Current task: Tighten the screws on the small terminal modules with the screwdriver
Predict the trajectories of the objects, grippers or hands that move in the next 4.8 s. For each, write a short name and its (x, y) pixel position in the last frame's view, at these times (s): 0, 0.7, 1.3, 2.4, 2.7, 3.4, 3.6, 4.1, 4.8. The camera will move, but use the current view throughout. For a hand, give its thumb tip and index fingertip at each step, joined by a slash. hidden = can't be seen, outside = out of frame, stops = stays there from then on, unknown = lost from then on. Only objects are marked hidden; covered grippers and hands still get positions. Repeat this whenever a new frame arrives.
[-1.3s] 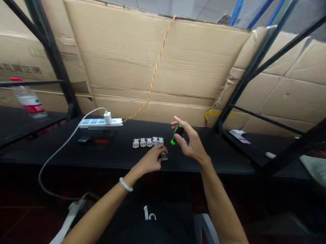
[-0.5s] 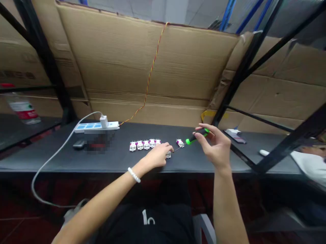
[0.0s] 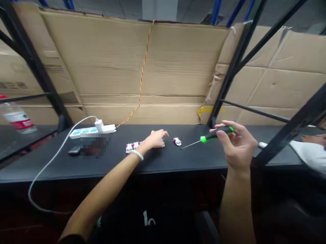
green and black screwdriver: (213, 136) (221, 136) (229, 135) (217, 135) (203, 139) (192, 141) (190, 142) (189, 142) (186, 142)
white and purple terminal module: (177, 142) (163, 159) stops
left hand: (161, 142)/(168, 138) (162, 159)/(166, 159) (181, 141)/(185, 142) (167, 139)/(167, 142) (157, 147)/(157, 150) (153, 155)/(155, 158) (156, 156)/(157, 160) (159, 158)/(160, 162) (160, 161)/(161, 163)
right hand: (216, 130)/(223, 122) (224, 131)/(232, 122) (234, 129)/(244, 121) (219, 131)/(227, 121) (204, 136)/(208, 125) (191, 139)/(194, 129) (190, 140)/(193, 129) (189, 140)/(191, 130) (185, 141)/(187, 131)

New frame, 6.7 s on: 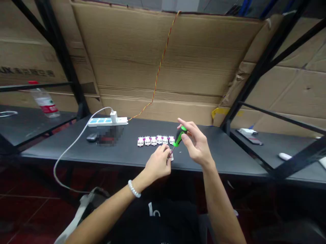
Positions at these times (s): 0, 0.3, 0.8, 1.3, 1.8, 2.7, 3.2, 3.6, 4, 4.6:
right hand: (182, 135)/(178, 120) (173, 134)/(171, 125) (177, 133)/(173, 116) (177, 136)/(175, 125) (181, 135)/(175, 118) (178, 136)/(175, 125) (178, 135)/(174, 123) (180, 134)/(175, 120) stops

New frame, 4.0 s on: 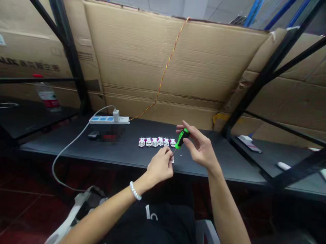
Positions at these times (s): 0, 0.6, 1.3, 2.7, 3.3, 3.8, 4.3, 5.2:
green and black screwdriver: (181, 139) (182, 139) (182, 139) (192, 141) (236, 141) (233, 141) (229, 141) (223, 141)
left hand: (170, 162)/(173, 162) (169, 162)/(173, 161) (169, 161)/(173, 161) (168, 162)/(172, 162) (179, 154)/(180, 155) (172, 150)/(175, 153) (168, 158)/(171, 163) (170, 157)/(172, 161)
right hand: (182, 138)/(180, 121) (183, 139)/(182, 122) (183, 138)/(182, 122) (195, 138)/(198, 126) (241, 138)/(254, 130) (239, 139)/(251, 130) (234, 139)/(245, 130) (228, 140)/(238, 129)

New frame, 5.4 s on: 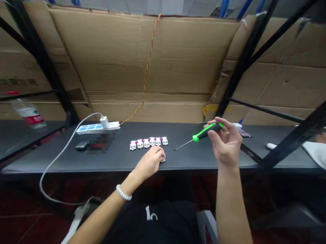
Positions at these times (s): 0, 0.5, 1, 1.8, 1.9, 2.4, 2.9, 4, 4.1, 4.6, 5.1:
green and black screwdriver: (204, 134) (191, 137) (188, 138) (177, 142) (177, 141) (166, 139) (166, 139) (167, 138) (167, 137) (168, 140) (169, 137)
right hand: (207, 131)/(215, 120) (192, 135)/(197, 123) (189, 136)/(193, 124) (178, 141)/(178, 127) (178, 141)/(177, 126) (166, 137)/(159, 124) (160, 136)/(160, 125) (166, 137)/(164, 123) (168, 135)/(163, 120) (163, 139)/(163, 125) (171, 135)/(166, 119)

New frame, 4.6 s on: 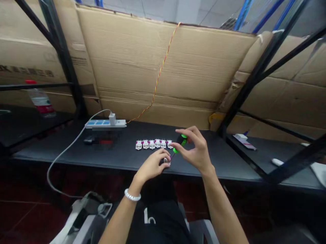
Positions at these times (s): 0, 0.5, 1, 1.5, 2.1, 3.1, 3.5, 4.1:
right hand: (174, 143)/(175, 130) (182, 140)/(179, 124) (180, 141)/(179, 127) (178, 140)/(178, 127) (177, 142)/(178, 129) (185, 140)/(181, 125) (183, 142)/(178, 126) (179, 141)/(176, 131)

